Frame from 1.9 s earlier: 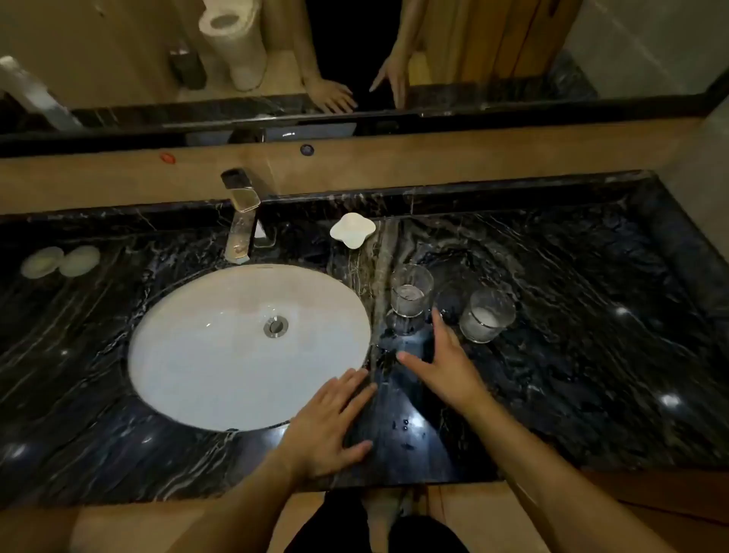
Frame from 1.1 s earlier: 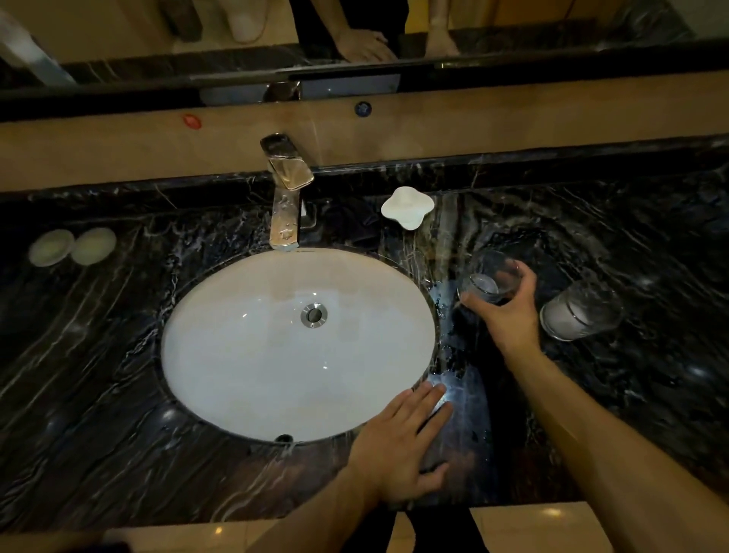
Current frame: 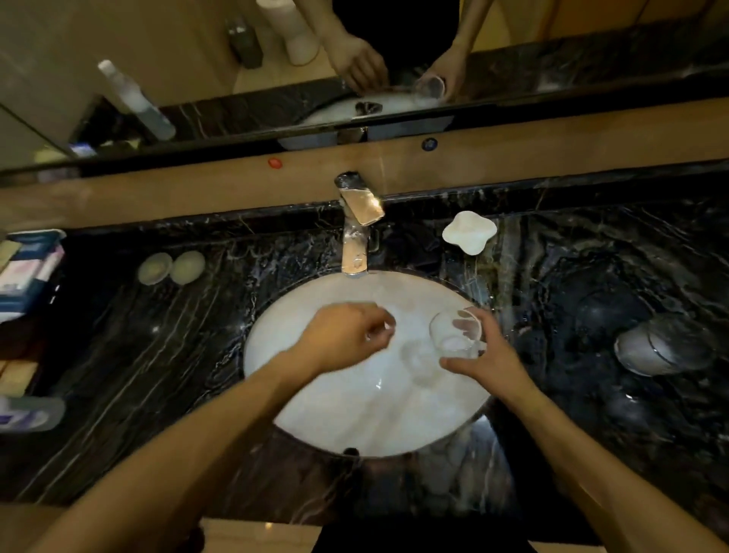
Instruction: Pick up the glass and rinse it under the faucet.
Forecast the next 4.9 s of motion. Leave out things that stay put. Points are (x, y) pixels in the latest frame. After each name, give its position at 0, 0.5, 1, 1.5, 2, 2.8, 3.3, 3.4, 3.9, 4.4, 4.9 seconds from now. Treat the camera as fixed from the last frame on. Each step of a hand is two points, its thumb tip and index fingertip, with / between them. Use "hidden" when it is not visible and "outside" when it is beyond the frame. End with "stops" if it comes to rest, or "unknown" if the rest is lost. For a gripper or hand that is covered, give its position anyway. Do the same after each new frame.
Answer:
clear drinking glass: (456, 335) (366, 304) (359, 299) (359, 296) (368, 293) (362, 299) (371, 311) (375, 310) (369, 295) (361, 307) (363, 300)
chrome faucet lever: (360, 198) (369, 204) (375, 205) (375, 198) (363, 190) stops
left hand: (395, 331)/(398, 323) (363, 238)/(365, 193) (368, 224)/(367, 199) (362, 206)/(364, 191) (245, 325)/(225, 307) (245, 351)/(218, 327) stops
right hand: (442, 364)/(461, 315) (351, 330)/(372, 282) (343, 321)/(368, 275) (343, 318)/(368, 272) (352, 314)/(375, 270) (351, 318)/(369, 276) (370, 329)/(383, 281) (381, 332)/(386, 284) (358, 315)/(378, 268) (345, 322)/(368, 279) (346, 318)/(375, 278)

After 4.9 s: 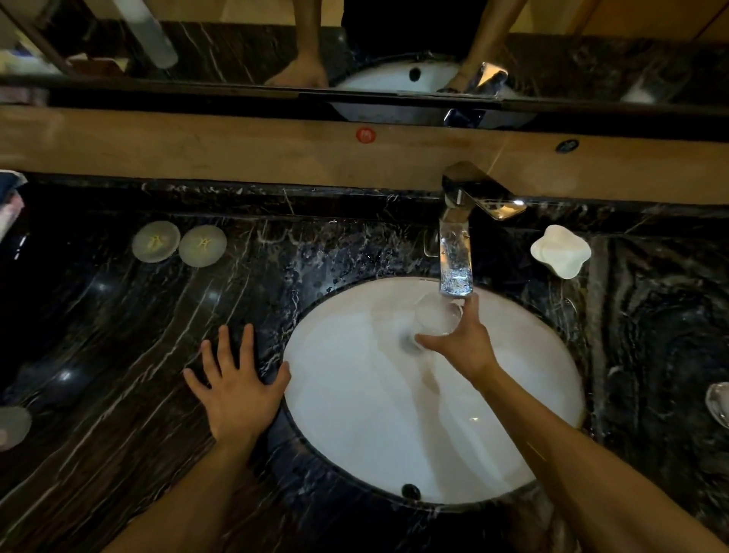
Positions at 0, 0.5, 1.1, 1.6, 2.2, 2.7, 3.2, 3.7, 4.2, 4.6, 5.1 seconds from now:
clear drinking glass: (437, 317) (450, 312) (444, 324) (453, 315) (449, 359) (442, 331) (451, 320) (421, 312) (450, 307) (425, 334) (447, 301)
right hand: (416, 337)/(451, 292) (425, 333)/(461, 289) (431, 346)/(449, 289) (425, 324)/(465, 290) (437, 324)/(437, 343) (425, 349)/(443, 304) (426, 334)/(461, 295) (405, 321)/(438, 293) (436, 328)/(456, 286) (417, 347)/(427, 311) (424, 314)/(460, 273)

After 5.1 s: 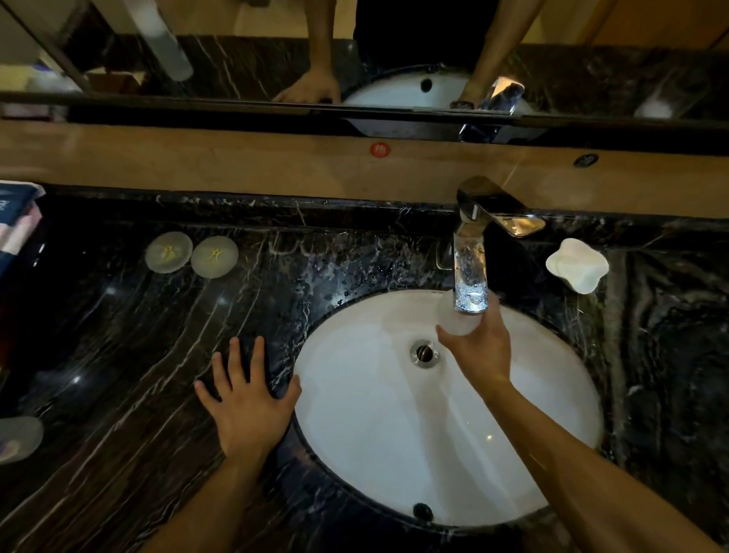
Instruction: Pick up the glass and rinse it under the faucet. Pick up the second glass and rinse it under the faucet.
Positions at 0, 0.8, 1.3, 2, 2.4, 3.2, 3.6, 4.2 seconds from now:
clear drinking glass: (459, 315) (480, 376) (527, 399) (612, 380) (705, 394) (694, 391) stops
clear drinking glass: outside outside outside outside outside outside outside (572, 421)
left hand: (296, 376)/(258, 340) (294, 377)/(256, 338) (299, 373)/(260, 339) (338, 431)/(298, 399) outside/(604, 484) outside/(621, 522) outside/(625, 521) (466, 459)/(459, 439)
right hand: (436, 328)/(473, 286) (471, 348)/(454, 379) (519, 374)/(491, 401) (628, 372)/(643, 359) (687, 412)/outside outside outside (570, 470)/(596, 407)

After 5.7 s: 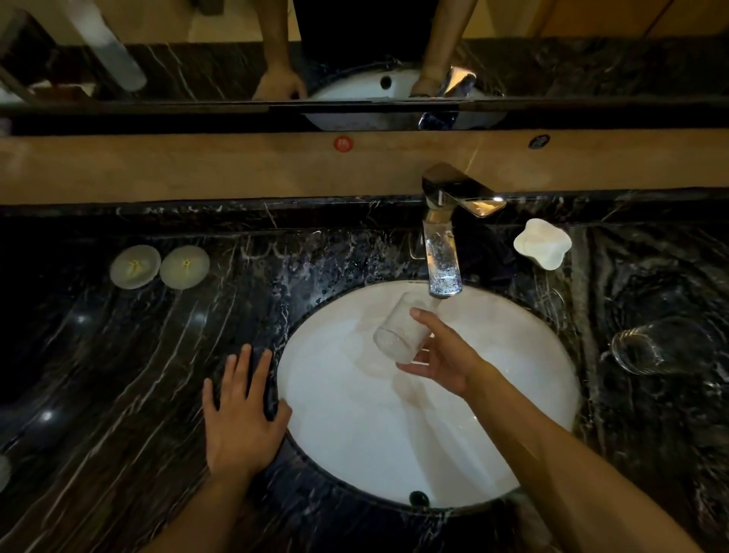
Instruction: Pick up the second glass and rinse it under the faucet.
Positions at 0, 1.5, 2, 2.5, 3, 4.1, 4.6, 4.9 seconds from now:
clear drinking glass: (406, 327) (425, 312) (442, 313) (412, 324) (435, 306) (413, 342) (424, 328) (437, 313)
right hand: (408, 314)/(404, 319) (405, 327)/(434, 284) (428, 338)/(448, 289) (399, 338)/(417, 300) (424, 320)/(448, 274) (418, 318)/(401, 342) (404, 339)/(429, 300) (417, 331)/(441, 288)

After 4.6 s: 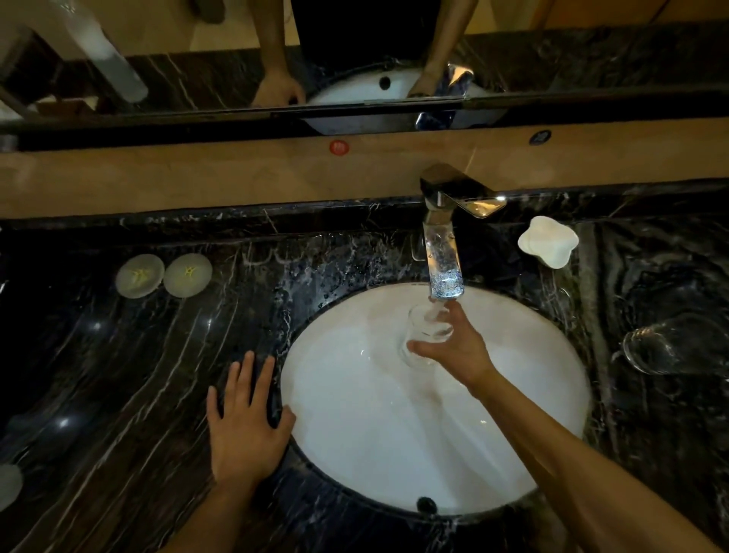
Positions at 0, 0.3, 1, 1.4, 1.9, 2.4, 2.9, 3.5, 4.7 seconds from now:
clear drinking glass: (427, 331) (440, 316) (429, 331) (429, 336) (426, 329) (425, 324) (420, 333) (425, 353) (538, 401)
left hand: (288, 409)/(268, 362) (288, 410)/(267, 363) (286, 410)/(266, 362) (287, 410)/(267, 363) (288, 410)/(267, 362) (287, 410)/(267, 363) (287, 410)/(267, 363) (287, 410)/(268, 361) (454, 221)/(490, 186)
right hand: (406, 343)/(432, 302) (420, 334)/(444, 290) (415, 344)/(438, 301) (409, 347)/(439, 307) (408, 345)/(432, 300) (407, 322)/(433, 293) (420, 314)/(418, 315) (425, 325)/(411, 344) (513, 429)/(549, 372)

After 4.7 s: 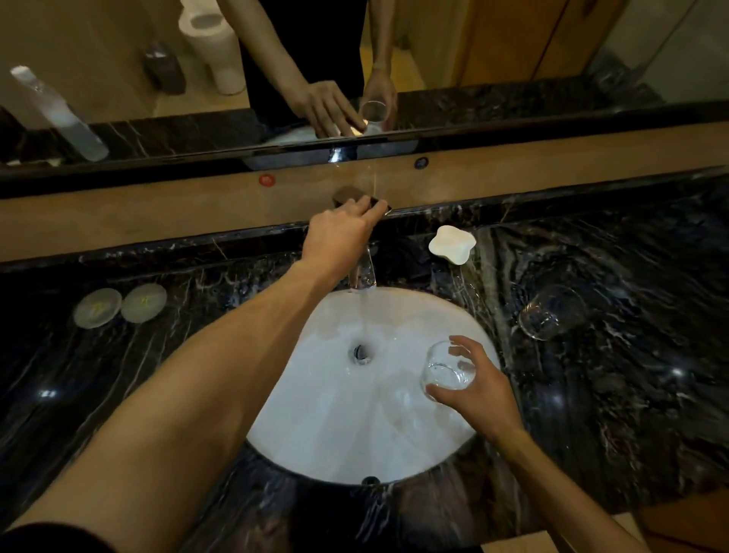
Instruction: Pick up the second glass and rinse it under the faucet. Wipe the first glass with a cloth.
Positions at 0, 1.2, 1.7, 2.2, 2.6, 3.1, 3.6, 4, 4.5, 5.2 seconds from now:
clear drinking glass: (550, 312) (550, 312) (550, 312) (550, 311) (550, 310) (546, 316) (519, 330) (500, 351) (507, 350) (495, 370)
clear drinking glass: (449, 368) (610, 368) (633, 351) (636, 358) stops
dark cloth: (402, 255) (402, 255) (402, 255) (402, 255) (402, 255) (406, 259) (455, 313) (492, 347) (499, 350) (509, 376)
left hand: (357, 227)/(379, 198) (523, 434)/(507, 390) (525, 450)/(502, 407) (517, 466)/(510, 425) (437, 320)/(435, 286) (400, 275)/(404, 250) (445, 321)/(448, 285) (500, 358)/(495, 329) (476, 388)/(507, 339) (516, 402)/(516, 379)
right hand: (426, 391)/(449, 340) (594, 388)/(627, 347) (628, 373)/(664, 322) (538, 334)/(579, 295) (529, 322)/(562, 294) (524, 332)/(552, 294) (513, 358)/(523, 302) (498, 381)/(485, 318) (513, 381)/(488, 320) (489, 382)/(482, 327)

